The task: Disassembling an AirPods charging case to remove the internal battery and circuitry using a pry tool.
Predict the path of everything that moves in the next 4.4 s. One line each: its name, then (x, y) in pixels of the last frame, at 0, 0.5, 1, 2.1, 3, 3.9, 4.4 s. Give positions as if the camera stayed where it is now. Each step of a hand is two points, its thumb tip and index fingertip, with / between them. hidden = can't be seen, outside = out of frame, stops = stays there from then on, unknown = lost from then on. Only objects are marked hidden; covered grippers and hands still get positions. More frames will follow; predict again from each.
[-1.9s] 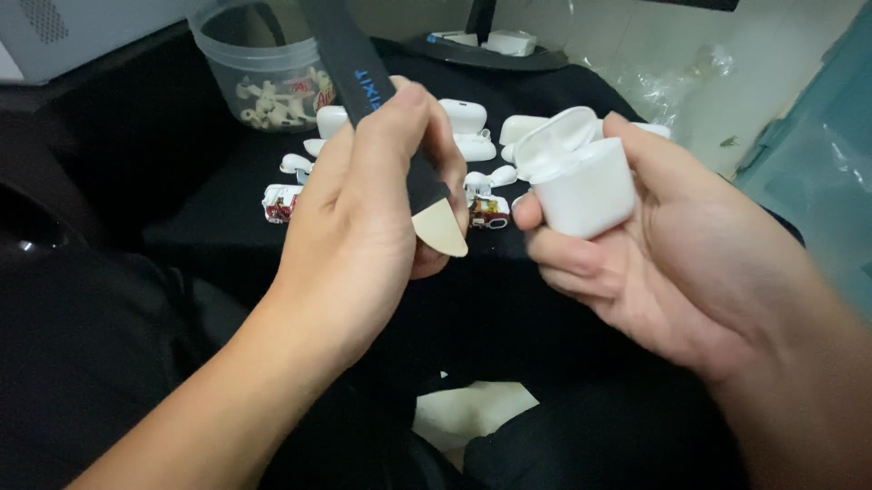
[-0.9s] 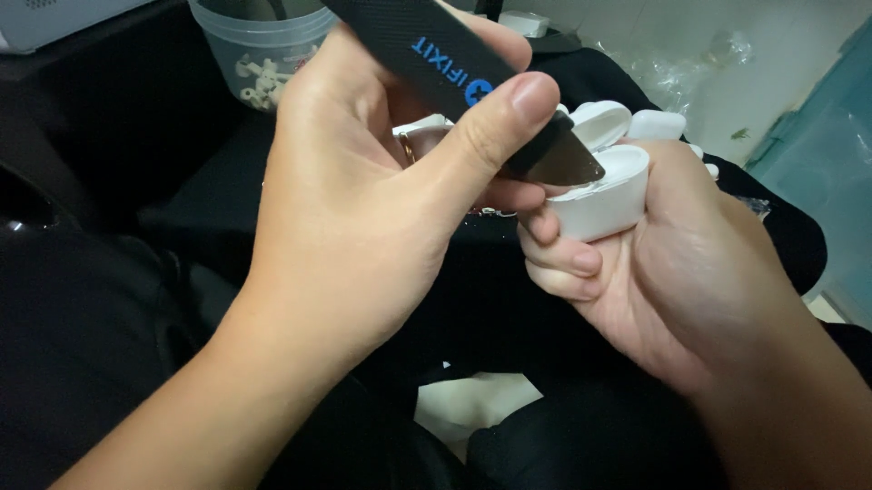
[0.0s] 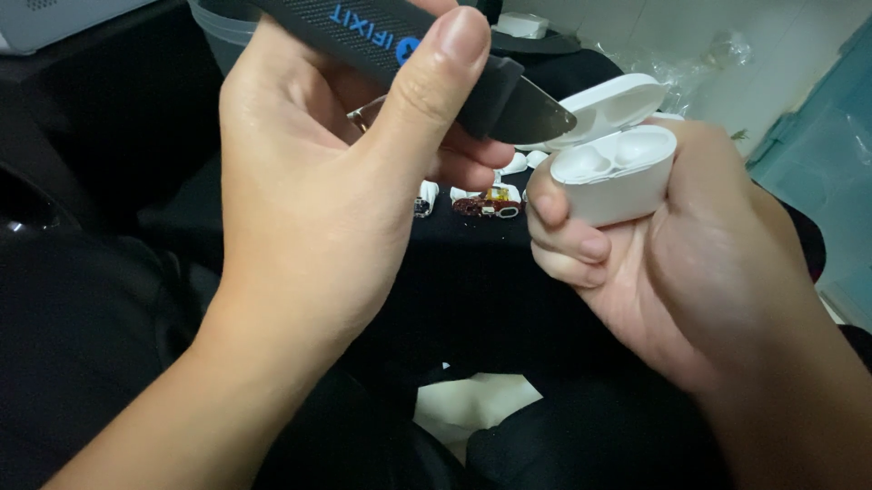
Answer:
black iFixit pry tool: (388, 41) (397, 48) (416, 55) (425, 62) (421, 47) (492, 92) (458, 39)
white charging case outer shell: (617, 191) (615, 187) (611, 191) (597, 211) (579, 210) (584, 212) (593, 186)
white charging case inner assembly with lid: (609, 140) (605, 136) (603, 137) (586, 157) (576, 167) (596, 141) (608, 126)
left hand: (467, 32)/(444, 17) (496, 47)/(476, 42) (512, 63)/(489, 56) (520, 74)/(497, 63) (550, 61)/(518, 67) (589, 169)/(536, 167) (577, 121)/(526, 136)
right hand: (602, 166)/(567, 199) (625, 140)/(569, 158) (595, 146)/(541, 151) (576, 163)/(524, 194) (540, 186)/(522, 211) (562, 170)/(560, 196) (564, 142)/(551, 161)

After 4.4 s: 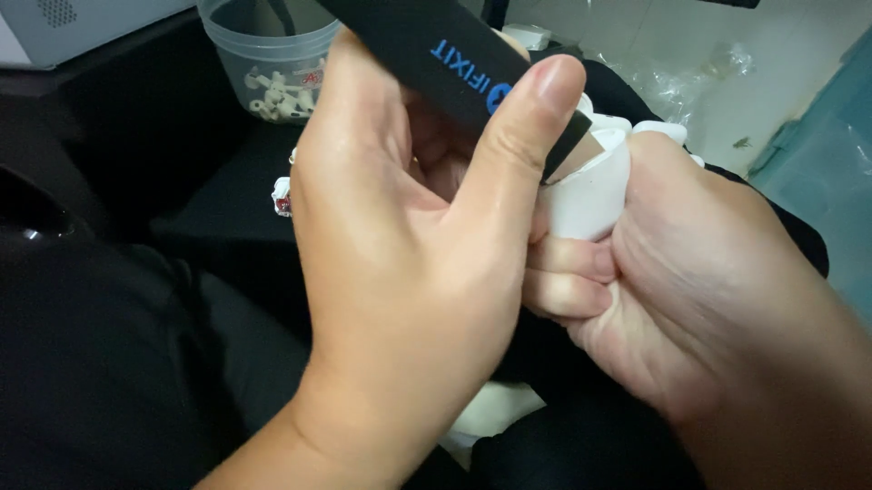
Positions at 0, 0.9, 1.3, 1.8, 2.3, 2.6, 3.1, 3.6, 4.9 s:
black iFixit pry tool: (456, 61) (466, 162) (486, 223) (483, 252) (478, 198) (473, 214) (479, 241) (445, 161) (447, 181)
white charging case outer shell: (590, 199) (591, 267) (594, 264) (604, 257) (609, 264) (614, 248) (620, 238) (615, 242) (631, 234)
white charging case inner assembly with lid: (604, 140) (579, 207) (587, 208) (592, 198) (597, 209) (599, 196) (607, 174) (604, 185) (616, 179)
left hand: (571, 139)/(522, 153) (560, 233)/(520, 177) (562, 246)/(557, 240) (578, 224)/(572, 227) (579, 226)/(554, 203) (580, 226)/(560, 215) (598, 206)/(579, 199) (583, 198)/(531, 180) (583, 172)/(537, 168)
right hand: (561, 155)/(548, 174) (606, 181)/(541, 249) (594, 183)/(563, 224) (608, 178)/(572, 224) (613, 199)/(572, 248) (603, 193)/(564, 225) (618, 190)/(592, 213) (593, 192)/(562, 221) (604, 192)/(569, 214)

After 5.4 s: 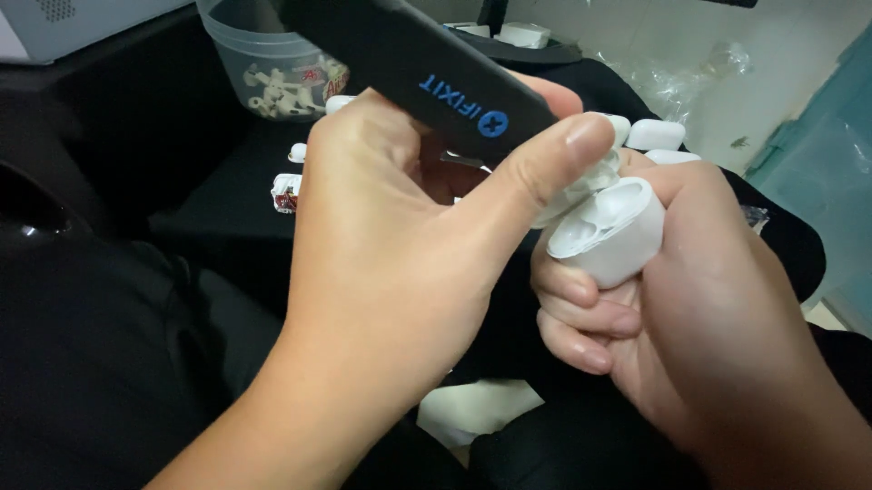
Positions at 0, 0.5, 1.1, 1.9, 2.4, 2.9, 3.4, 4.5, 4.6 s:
black iFixit pry tool: (443, 84) (561, 52) (539, 64) (559, 39) (536, 59) (513, 85) (430, 137) (448, 135) (453, 132)
white charging case outer shell: (617, 248) (627, 269) (634, 272) (623, 275) (649, 272) (632, 267) (642, 247) (640, 259) (644, 262)
white charging case inner assembly with lid: (597, 212) (593, 243) (601, 255) (592, 263) (624, 272) (615, 264) (629, 241) (626, 258) (631, 262)
left hand: (602, 137)/(591, 145) (637, 132)/(618, 124) (629, 121)/(624, 138) (652, 87)/(637, 124) (631, 120)/(600, 170) (632, 169)/(583, 174) (621, 156)/(569, 156) (623, 155)/(522, 185) (628, 158)/(509, 189)
right hand: (587, 190)/(491, 101) (591, 215)/(567, 269) (576, 215)/(524, 283) (607, 194)/(560, 267) (605, 134)/(572, 253) (666, 147)/(621, 254) (660, 155)/(648, 224) (660, 151)/(620, 223) (657, 155)/(617, 230)

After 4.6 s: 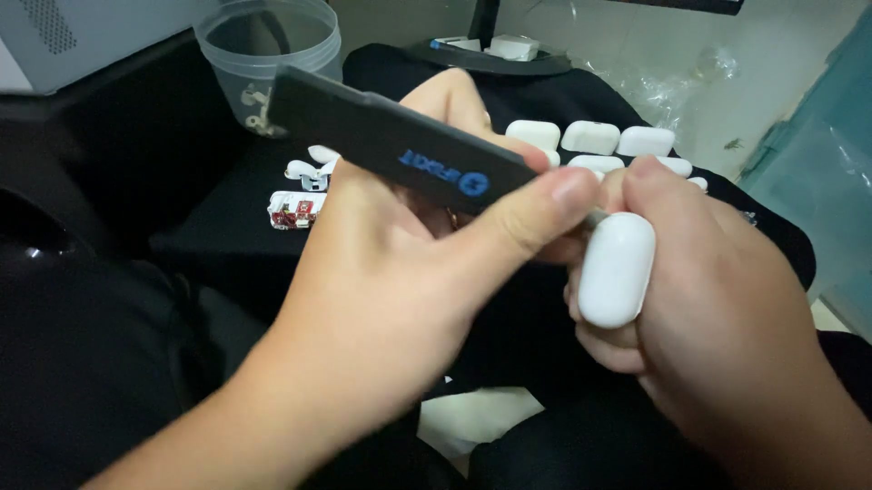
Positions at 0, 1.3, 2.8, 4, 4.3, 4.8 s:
black iFixit pry tool: (425, 157) (423, 177) (411, 147) (408, 160) (408, 156) (427, 160)
white charging case outer shell: (627, 269) (617, 295) (615, 275) (609, 286) (612, 288) (617, 304)
white charging case inner assembly with lid: (614, 269) (606, 307) (606, 295) (599, 303) (602, 307) (609, 328)
left hand: (589, 177)/(481, 208) (555, 220)/(485, 222) (523, 180)/(467, 181) (534, 198)/(478, 210) (532, 190)/(471, 203) (534, 198)/(476, 213)
right hand: (635, 166)/(599, 239) (611, 194)/(592, 312) (599, 159)/(563, 253) (588, 184)/(591, 267) (567, 180)/(580, 310) (549, 197)/(578, 297)

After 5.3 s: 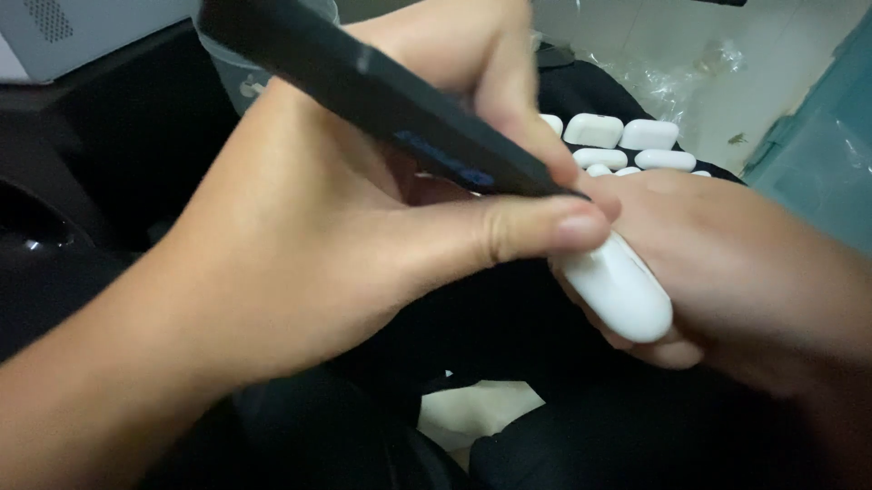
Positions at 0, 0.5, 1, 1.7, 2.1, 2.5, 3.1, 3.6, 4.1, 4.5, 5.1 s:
black iFixit pry tool: (409, 120) (446, 149) (466, 158) (513, 132) (462, 129) (510, 154) (493, 137) (547, 174) (482, 124) (425, 107) (200, 55)
white charging case outer shell: (627, 272) (616, 298) (608, 314) (602, 213) (568, 227) (573, 227) (569, 229) (579, 226) (591, 230) (562, 207) (460, 95)
white charging case inner assembly with lid: (617, 291) (607, 324) (597, 352) (553, 185) (555, 183) (548, 213) (540, 217) (547, 224) (544, 166) (480, 133) (272, 83)
left hand: (565, 207)/(480, 198) (571, 254)/(488, 232) (557, 247)/(571, 286) (603, 189)/(539, 211) (531, 176)/(551, 134) (594, 256)/(580, 192) (601, 264)/(575, 191) (591, 257)/(563, 202) (544, 160)/(525, 195) (456, 95)/(508, 139) (246, 55)/(290, 74)
right hand: (545, 212)/(593, 279) (533, 247)/(581, 288) (537, 262)/(579, 303) (591, 120)/(556, 191) (608, 147)/(546, 162) (584, 165)/(527, 184) (588, 158)/(522, 189) (589, 160)/(553, 187) (587, 166)/(543, 186) (570, 158)/(541, 189) (472, 99)/(446, 64)

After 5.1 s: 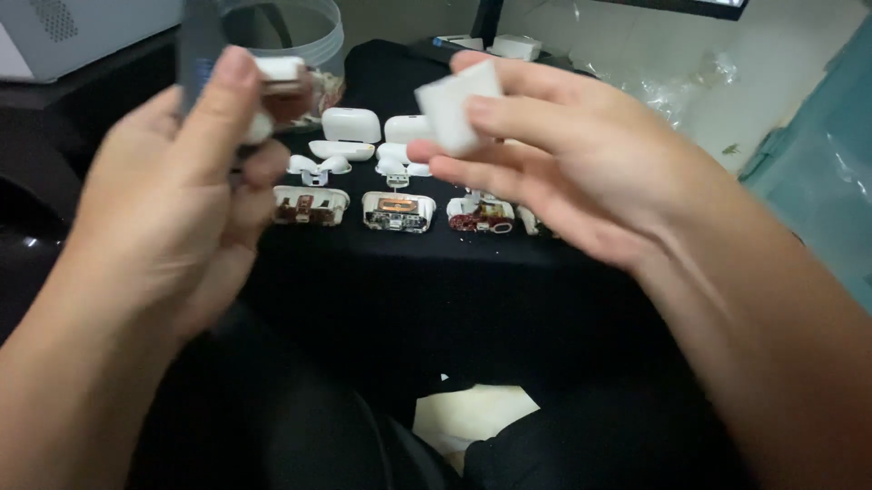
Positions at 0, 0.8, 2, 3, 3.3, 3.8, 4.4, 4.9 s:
black iFixit pry tool: (202, 61) (67, 85) (431, 117) (383, 93) (392, 112) (403, 116) (403, 108) (403, 105)
white charging case outer shell: (459, 109) (241, 149) stops
white charging case inner assembly with lid: (272, 90) (169, 60) (454, 145) (467, 135) (463, 142) (458, 171) (459, 180) (465, 176)
left hand: (248, 63)/(291, 81) (132, 42)/(137, 73) (444, 152)/(439, 85) (410, 117)/(438, 101) (449, 132)/(420, 168) (469, 196)/(480, 143) (476, 208)/(461, 145) (469, 219)/(465, 139)
right hand: (471, 111)/(445, 75) (238, 143)/(267, 148) (470, 149)/(447, 146) (469, 150)/(476, 122) (476, 133)/(466, 126) (471, 159)/(441, 206) (490, 170)/(464, 221) (504, 161)/(461, 205)

